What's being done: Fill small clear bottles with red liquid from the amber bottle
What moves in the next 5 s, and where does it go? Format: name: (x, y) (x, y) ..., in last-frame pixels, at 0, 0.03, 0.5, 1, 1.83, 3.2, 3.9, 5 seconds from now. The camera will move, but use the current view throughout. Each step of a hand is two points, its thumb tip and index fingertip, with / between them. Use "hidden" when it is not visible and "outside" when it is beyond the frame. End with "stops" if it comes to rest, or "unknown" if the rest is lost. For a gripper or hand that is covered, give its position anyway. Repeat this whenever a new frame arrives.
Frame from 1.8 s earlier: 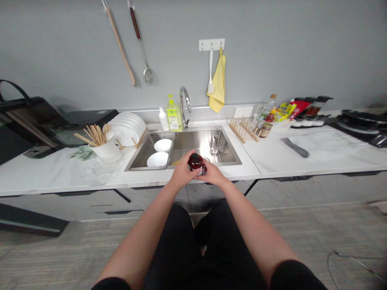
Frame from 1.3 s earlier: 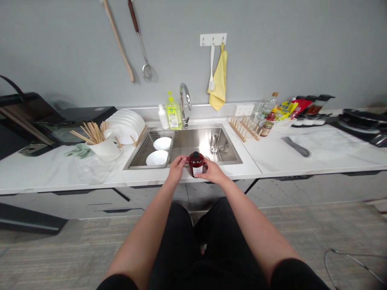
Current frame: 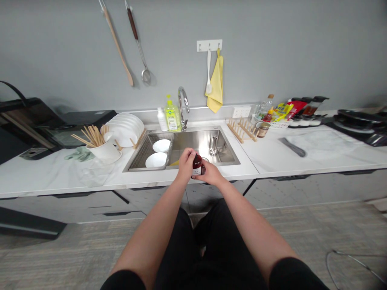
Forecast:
small black bottle cap: (196, 155) (195, 154) (194, 155) (192, 157) (195, 154) hidden (179, 168) (183, 186)
left hand: (195, 152)/(195, 155) (193, 152)/(195, 155) (190, 151)/(195, 155) (199, 154)/(193, 154) (194, 153)/(199, 155) (181, 149)/(184, 149) (179, 166)/(178, 166) (187, 190)/(183, 182)
right hand: (193, 178)/(195, 164) (193, 178)/(195, 164) (193, 178)/(194, 163) (193, 178)/(194, 164) (193, 178)/(195, 164) (193, 179)/(194, 161) (197, 174)/(202, 155) (187, 186)/(186, 183)

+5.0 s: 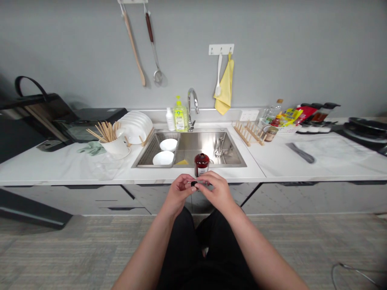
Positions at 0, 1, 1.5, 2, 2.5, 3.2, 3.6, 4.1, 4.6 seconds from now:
small black bottle cap: (193, 184) (130, 162) stops
small clear bottle: (106, 170) (106, 170) (104, 168) (145, 183) (218, 209) (220, 216) (220, 215) (219, 216) (221, 210)
white pump dispenser top: hidden hidden hidden hidden (218, 197) (213, 201) (212, 204) (212, 205) (213, 202)
left hand: (197, 188)/(192, 180) (132, 163)/(128, 159) (119, 169)/(92, 169) unknown
right hand: (197, 184)/(196, 181) (222, 160)/(222, 158) (230, 159)/(227, 158) (227, 185)/(226, 180) (211, 219)/(216, 191) (209, 218)/(213, 197) (211, 219)/(212, 198) (210, 218)/(213, 197) (208, 217)/(214, 195)

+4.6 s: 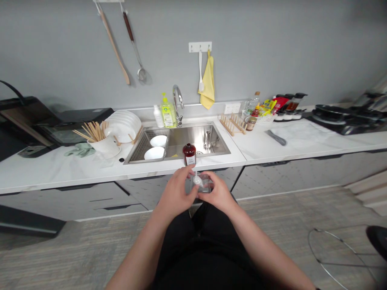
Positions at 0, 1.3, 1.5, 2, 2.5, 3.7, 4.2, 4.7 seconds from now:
small clear bottle: (204, 184) (206, 185) (205, 185) (205, 181) (203, 180) (216, 168) stops
white pump dispenser top: (197, 179) hidden hidden (198, 174) (193, 168) (112, 167) stops
left hand: (195, 186)/(199, 168) (202, 185)/(202, 178) (198, 185)/(203, 178) (197, 178)/(197, 173) (193, 171)/(196, 167) (115, 165)/(110, 168) (117, 164)/(111, 168) (116, 166)/(107, 167)
right hand: (195, 194)/(199, 176) (195, 194)/(199, 177) (195, 193)/(199, 177) (194, 192)/(200, 175) (195, 190)/(202, 174) (211, 173)/(217, 162) stops

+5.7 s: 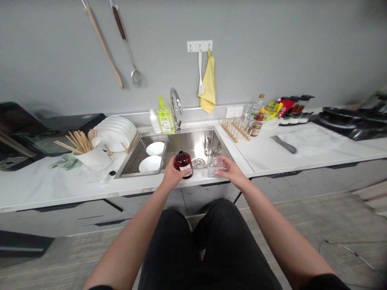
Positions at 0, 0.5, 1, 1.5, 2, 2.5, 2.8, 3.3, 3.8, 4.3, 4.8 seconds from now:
amber bottle with white label: (184, 164) (177, 145) (181, 147) (182, 149) stops
small clear bottle: (216, 167) (201, 144) (196, 149) (196, 152) stops
left hand: (192, 169)/(183, 158) (183, 149)/(175, 140) (185, 152)/(179, 142) (185, 155)/(181, 145) (184, 156)/(182, 144) (184, 156)/(183, 144) (183, 156)/(183, 144) (183, 155)/(183, 144) stops
right hand: (214, 173)/(216, 159) (198, 149)/(200, 141) (195, 153)/(196, 144) (195, 156)/(196, 147) stops

